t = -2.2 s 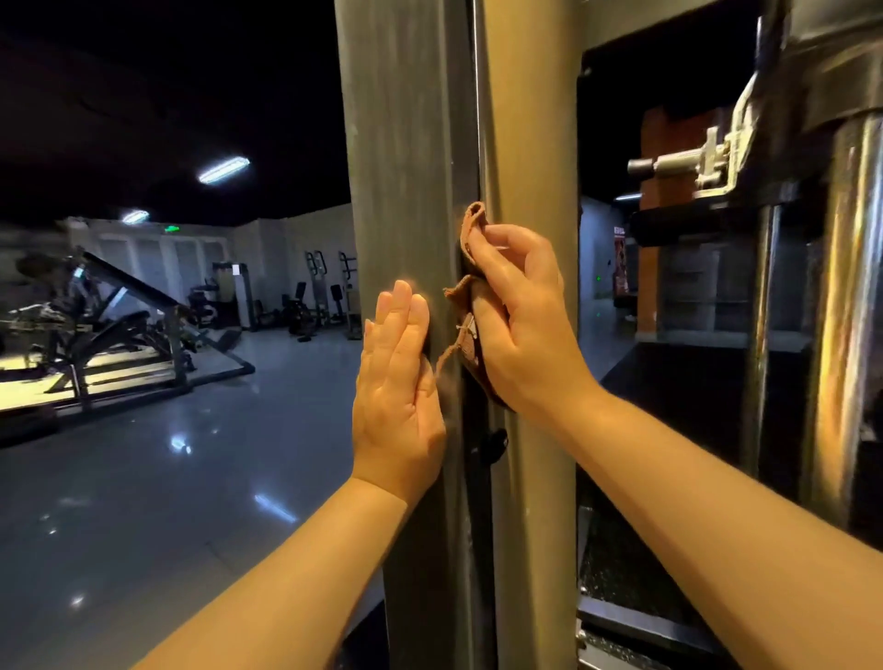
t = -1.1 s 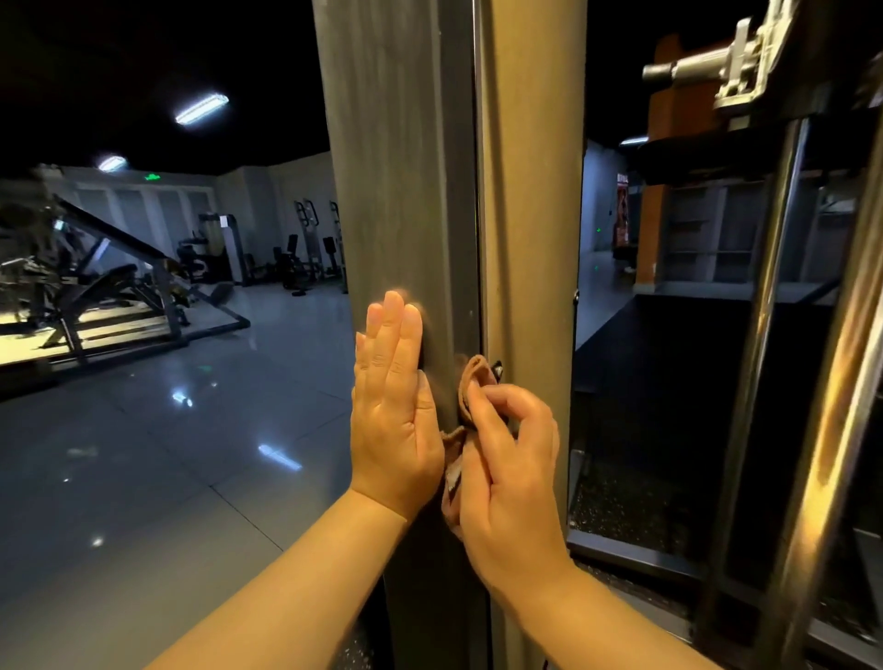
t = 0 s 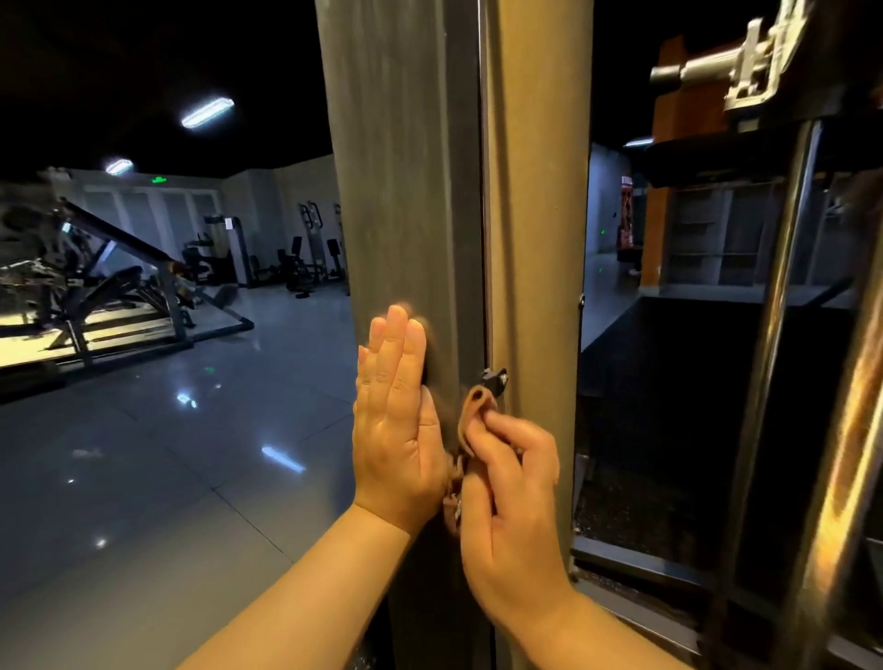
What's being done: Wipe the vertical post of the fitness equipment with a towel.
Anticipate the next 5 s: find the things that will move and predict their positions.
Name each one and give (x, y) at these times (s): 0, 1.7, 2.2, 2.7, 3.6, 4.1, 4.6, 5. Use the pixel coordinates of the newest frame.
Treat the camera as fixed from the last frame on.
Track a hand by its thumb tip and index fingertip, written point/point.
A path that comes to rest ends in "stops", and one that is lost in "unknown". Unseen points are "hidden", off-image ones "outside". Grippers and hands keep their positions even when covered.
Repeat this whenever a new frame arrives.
rust-brown towel: (465, 442) hidden hidden hidden (419, 631) (461, 659) (449, 602) (444, 537)

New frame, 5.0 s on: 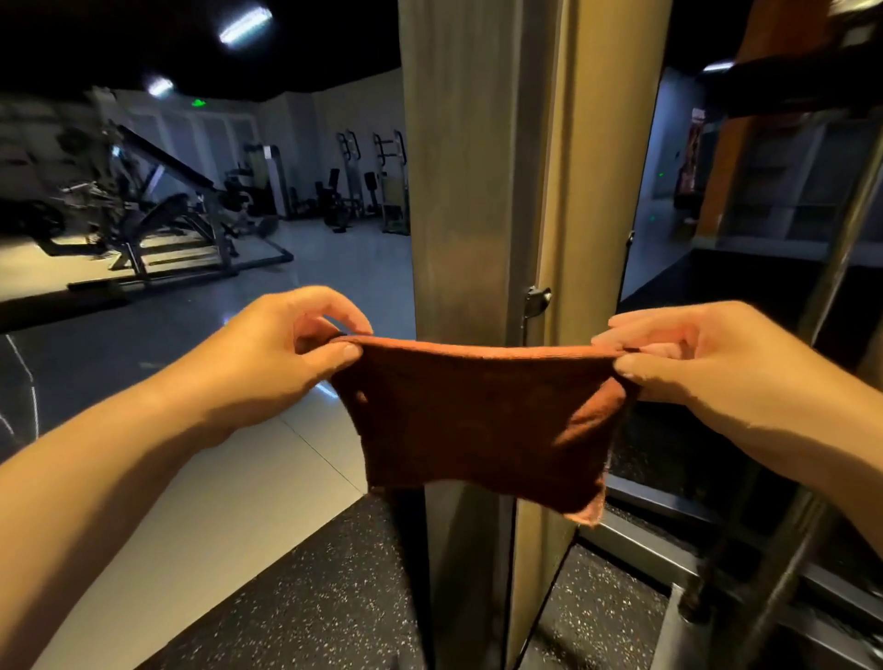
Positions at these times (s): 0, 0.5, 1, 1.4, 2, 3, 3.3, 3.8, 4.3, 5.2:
rust-brown towel: (486, 421) (477, 452) (477, 424) (481, 425) (464, 474) (446, 116) (467, 66) (458, 31) outside outside
left hand: (356, 352)/(371, 339) (359, 392)/(379, 349) (395, 318)/(378, 364) (440, 323)/(477, 312) (423, 333)/(444, 389) (437, 125)/(450, 105) (504, 99)/outside (474, 79)/outside outside outside
right hand: (618, 368)/(591, 354) (625, 424)/(594, 378) (559, 321)/(556, 353) (499, 338)/(477, 326) (493, 382)/(488, 353) (443, 222)/(419, 167) (543, 53)/outside (523, 5)/outside outside outside

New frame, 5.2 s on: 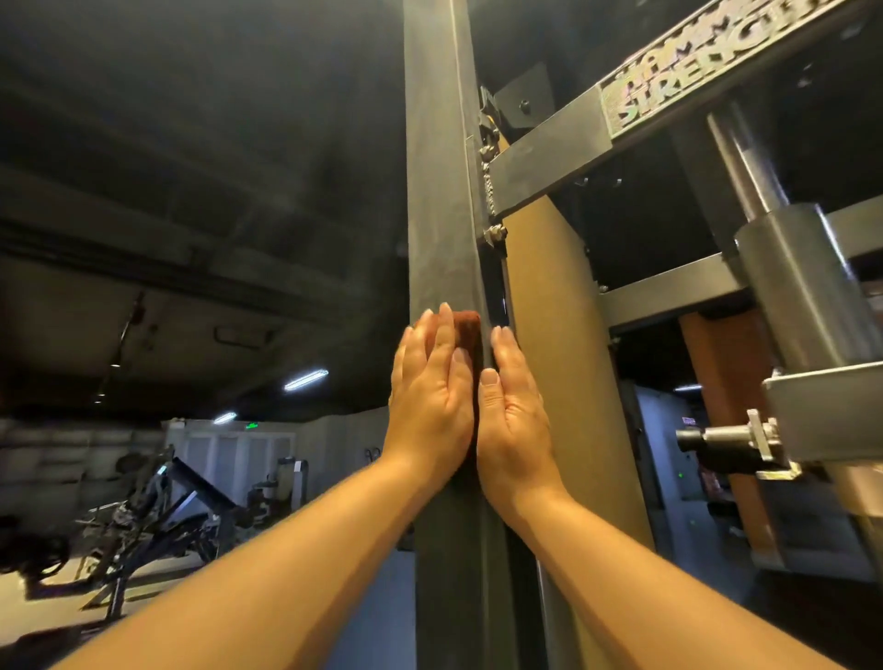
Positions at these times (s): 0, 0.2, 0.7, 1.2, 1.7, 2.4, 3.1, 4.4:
rust-brown towel: (455, 338) (454, 275) (461, 348) (452, 474) outside outside outside outside
left hand: (462, 348)/(446, 298) (458, 285)/(446, 243) (465, 372)/(452, 314) (469, 501)/(436, 435) outside outside outside outside
right hand: (486, 369)/(493, 322) (485, 372)/(494, 325) (492, 379)/(498, 333) (493, 488)/(505, 425) (500, 558)/(517, 489) outside/(537, 644) outside outside

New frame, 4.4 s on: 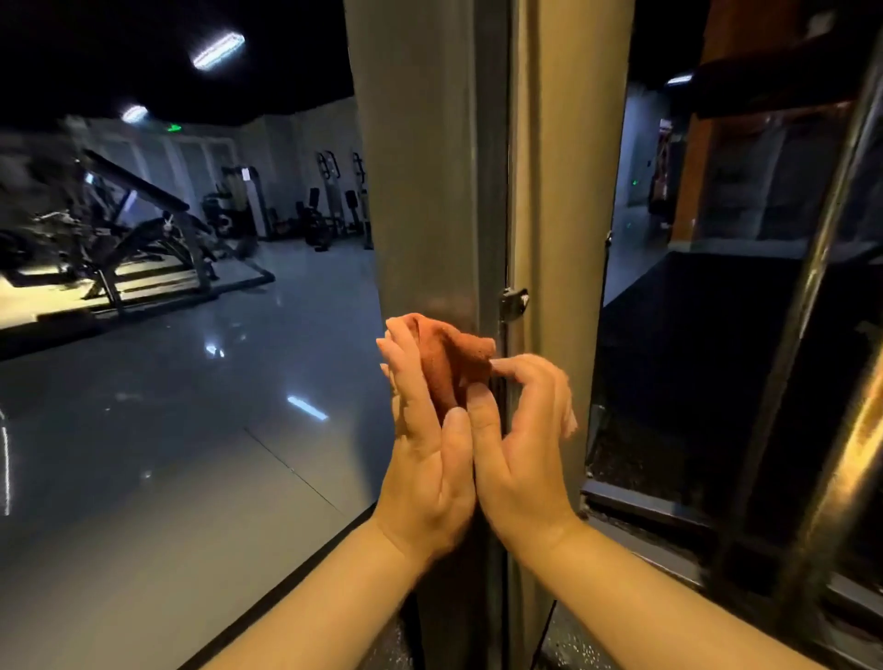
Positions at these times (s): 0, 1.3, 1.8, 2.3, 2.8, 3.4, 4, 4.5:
rust-brown towel: (447, 362) (494, 388) (491, 400) (492, 363) (488, 348) (491, 234) (499, 81) outside
left hand: (456, 399)/(381, 336) (463, 350)/(445, 288) (466, 354)/(445, 292) (459, 356)/(439, 294) (441, 316)/(418, 254) (446, 258)/(423, 186) outside outside
right hand: (486, 391)/(489, 365) (478, 422)/(507, 367) (481, 434)/(493, 381) (490, 393)/(492, 338) (478, 376)/(515, 309) (478, 270)/(519, 193) (510, 112)/(517, 18) (483, 26)/outside

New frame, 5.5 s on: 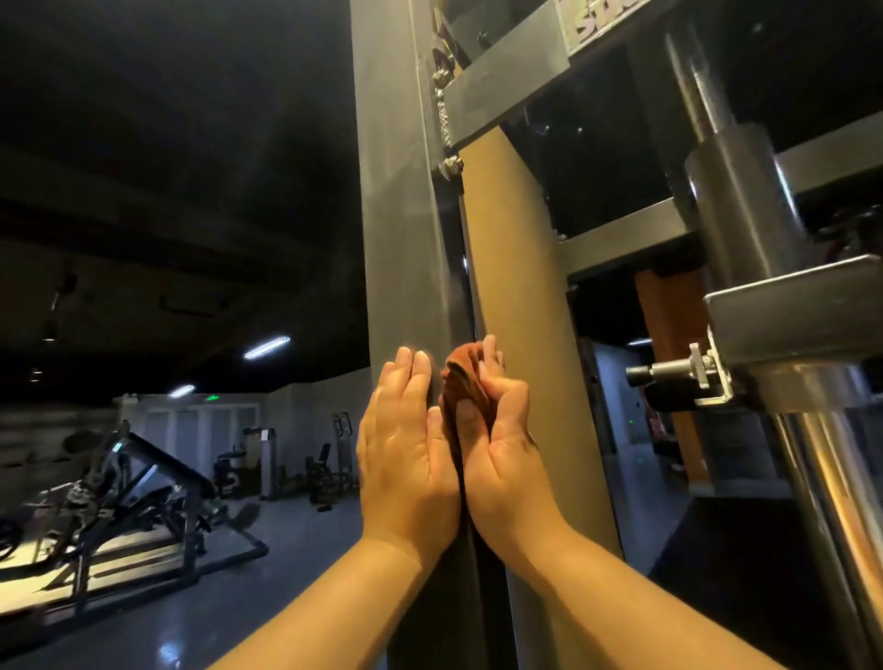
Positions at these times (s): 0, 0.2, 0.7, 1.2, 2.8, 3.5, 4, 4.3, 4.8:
rust-brown towel: (465, 383) (456, 311) (447, 247) (443, 220) outside (413, 450) (378, 242) (377, 259) (362, 146)
left hand: (436, 405)/(422, 352) (435, 358)/(420, 307) (432, 363)/(419, 307) (434, 364)/(421, 305) outside/(429, 662) (447, 491)/(409, 414) (389, 179)/(360, 206) (377, 235)/(363, 280) (354, 110)/(350, 178)
right hand: (458, 404)/(469, 358) (457, 333)/(467, 289) (457, 259)/(458, 226) (451, 228)/(453, 204) (443, 442)/(459, 374) (441, 319)/(447, 263) (386, 178)/(348, 149) (373, 69)/(356, 112) (384, 28)/(356, 50)

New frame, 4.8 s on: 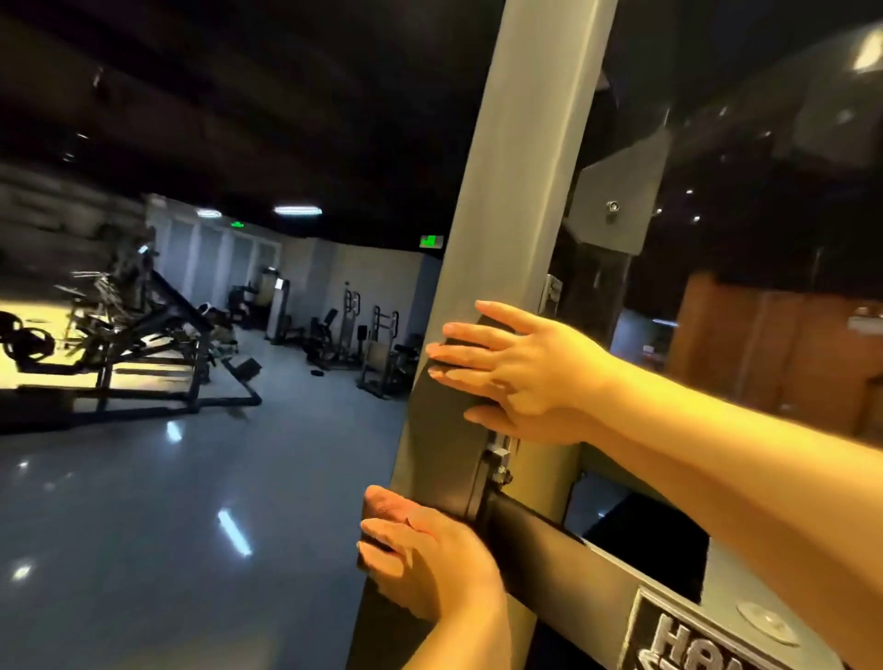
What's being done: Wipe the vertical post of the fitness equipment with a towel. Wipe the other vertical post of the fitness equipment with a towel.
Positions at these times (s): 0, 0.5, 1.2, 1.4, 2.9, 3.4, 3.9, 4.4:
rust-brown towel: (392, 511) (429, 401) (458, 241) (477, 133) (564, 131) (695, 364) outside outside
left hand: (389, 523)/(376, 495) (430, 401)/(396, 397) (463, 288)/(428, 232) (482, 250)/(474, 203) (542, 175)/(558, 118) unknown
right hand: (460, 401)/(427, 364) (484, 320)/(460, 287) (485, 272)/(471, 248) (498, 163)/(476, 123) unknown

